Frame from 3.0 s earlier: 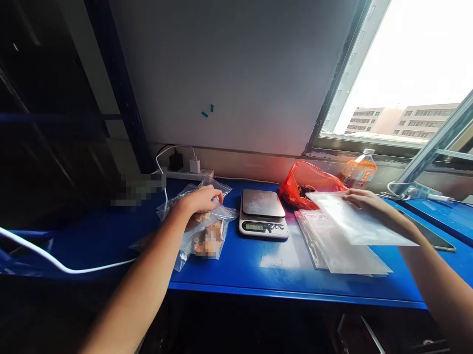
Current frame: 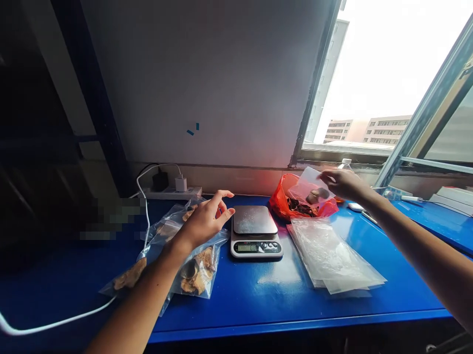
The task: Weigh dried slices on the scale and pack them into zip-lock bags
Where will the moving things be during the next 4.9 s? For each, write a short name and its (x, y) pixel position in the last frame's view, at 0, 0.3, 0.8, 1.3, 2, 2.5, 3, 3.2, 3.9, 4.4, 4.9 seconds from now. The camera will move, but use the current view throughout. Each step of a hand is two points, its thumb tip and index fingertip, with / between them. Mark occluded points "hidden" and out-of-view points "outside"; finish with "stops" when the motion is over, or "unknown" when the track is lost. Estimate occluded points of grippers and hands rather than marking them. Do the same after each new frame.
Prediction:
clear zip-lock bag: (310, 192) (315, 164) (257, 190) (253, 223) (243, 273) (255, 292) (228, 221) (259, 229) (345, 254) stops
clear zip-lock bag: (198, 269) (198, 269) (198, 269) (198, 269) (198, 269) (198, 269) (198, 269) (198, 269) (198, 269) (201, 268) (230, 256)
left hand: (234, 210)/(234, 199) (236, 215)/(237, 211) (232, 197)/(237, 202) (231, 204)/(234, 216) (234, 213)/(228, 232) (254, 232)/(242, 248) (192, 186)/(183, 207) (225, 199)/(223, 219) (214, 235)/(221, 233) (218, 224)/(221, 228) (238, 229)/(242, 235)
right hand: (325, 176)/(321, 178) (338, 143)/(333, 145) (276, 203)/(276, 201) (269, 206)/(267, 215) (263, 214)/(265, 201) (255, 231)/(252, 226) (287, 198)/(283, 193) (274, 199)/(270, 202) (322, 206)/(323, 205) (235, 220)/(234, 219) (254, 222)/(251, 218)

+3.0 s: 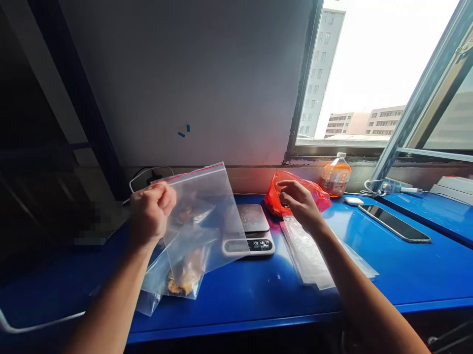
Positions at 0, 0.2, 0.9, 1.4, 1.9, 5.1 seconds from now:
clear zip-lock bag: (198, 221) (239, 228) (337, 249) stops
clear zip-lock bag: (186, 273) (186, 273) (186, 273) (188, 267) (212, 255) (307, 188)
left hand: (177, 187)/(169, 208) (211, 199)/(211, 219) (207, 235)/(215, 232) (210, 224)/(214, 227) (227, 228)/(232, 234) outside
right hand: (275, 196)/(272, 191) (259, 198)/(257, 200) (315, 202)/(317, 201) (225, 219)/(225, 218) (245, 221)/(241, 216) (303, 166)/(302, 154)

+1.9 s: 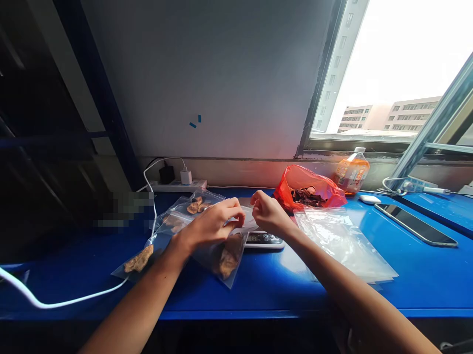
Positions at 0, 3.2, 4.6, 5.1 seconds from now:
clear zip-lock bag: (224, 246) (320, 183) (265, 192) (244, 234)
left hand: (237, 221)/(242, 227) outside/(251, 353) (232, 184)/(237, 190) (237, 193)/(230, 198)
right hand: (254, 214)/(250, 210) (315, 161)/(315, 149) (295, 186)/(293, 184) (268, 202)/(275, 209)

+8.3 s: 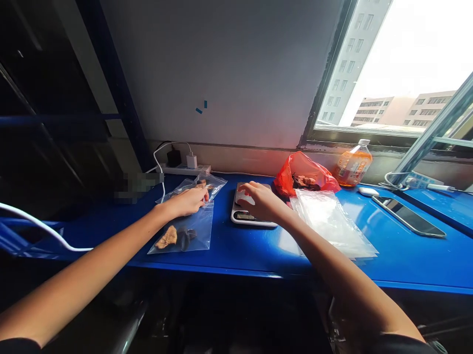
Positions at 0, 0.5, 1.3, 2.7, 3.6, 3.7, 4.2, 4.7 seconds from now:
clear zip-lock bag: (183, 229) (219, 226) (211, 194) (318, 168) (256, 148) (241, 164) (237, 180) (247, 243)
left hand: (205, 204)/(207, 204) (240, 202)/(242, 202) (210, 170)/(210, 174) (219, 186)/(217, 169) (228, 190)/(229, 184) (224, 183)/(231, 186) (214, 179)/(219, 185) (229, 206)/(232, 212)
right hand: (240, 203)/(238, 195) (239, 200)/(241, 198) (257, 169)/(252, 163) (325, 171)/(331, 174) (277, 144)/(272, 149) (269, 157)/(263, 161) (276, 164)/(259, 181) (237, 207)/(235, 205)

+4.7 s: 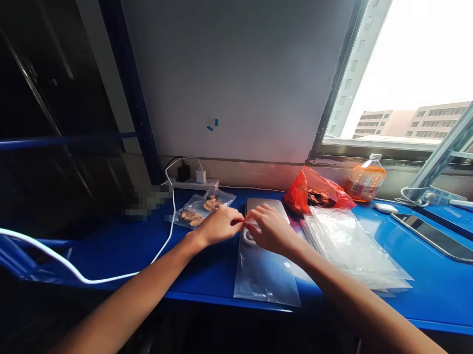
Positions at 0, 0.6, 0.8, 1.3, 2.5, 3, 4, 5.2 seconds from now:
clear zip-lock bag: (265, 265) (254, 266) (253, 257) (265, 236) (355, 244) stops
clear zip-lock bag: (216, 202) (216, 202) (216, 202) (216, 202) (216, 202) (216, 202) (217, 201) (255, 238)
left hand: (243, 223)/(245, 230) (242, 227)/(233, 237) (240, 227)/(229, 235) (230, 210)/(222, 221) (262, 246)/(270, 228) (258, 238)/(264, 217) (218, 209)/(214, 196) (252, 230)/(263, 225)
right hand: (250, 224)/(248, 222) (252, 224)/(251, 230) (259, 217)/(256, 220) (287, 191)/(284, 196) (261, 246)/(254, 251) (260, 235)/(260, 235) (259, 253)/(259, 255) (263, 226)/(269, 216)

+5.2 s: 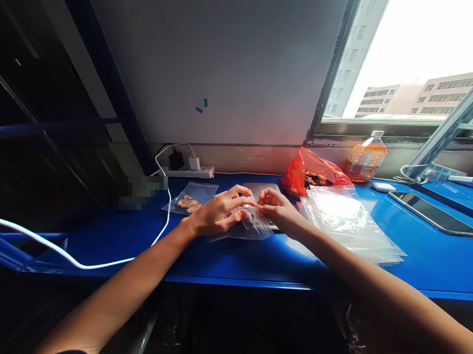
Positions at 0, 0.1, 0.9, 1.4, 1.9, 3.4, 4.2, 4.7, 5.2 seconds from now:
clear zip-lock bag: (244, 222) (242, 223) (235, 222) (227, 222) (229, 190) (320, 153) (316, 147) (257, 174) (246, 191)
left hand: (246, 214)/(257, 209) (248, 213)/(255, 209) (248, 207)/(253, 210) (241, 207)/(245, 208) (207, 168)/(207, 171) (237, 203)/(246, 196) (238, 207)/(244, 206) (234, 191)/(240, 196) (220, 174)/(220, 179)
right hand: (257, 210)/(263, 200) (255, 212)/(262, 203) (251, 208)/(260, 205) (240, 216)/(247, 216) (260, 191)/(263, 178) (328, 142)/(331, 140) (332, 132)/(333, 130) (295, 158)/(291, 162) (293, 166)/(297, 181)

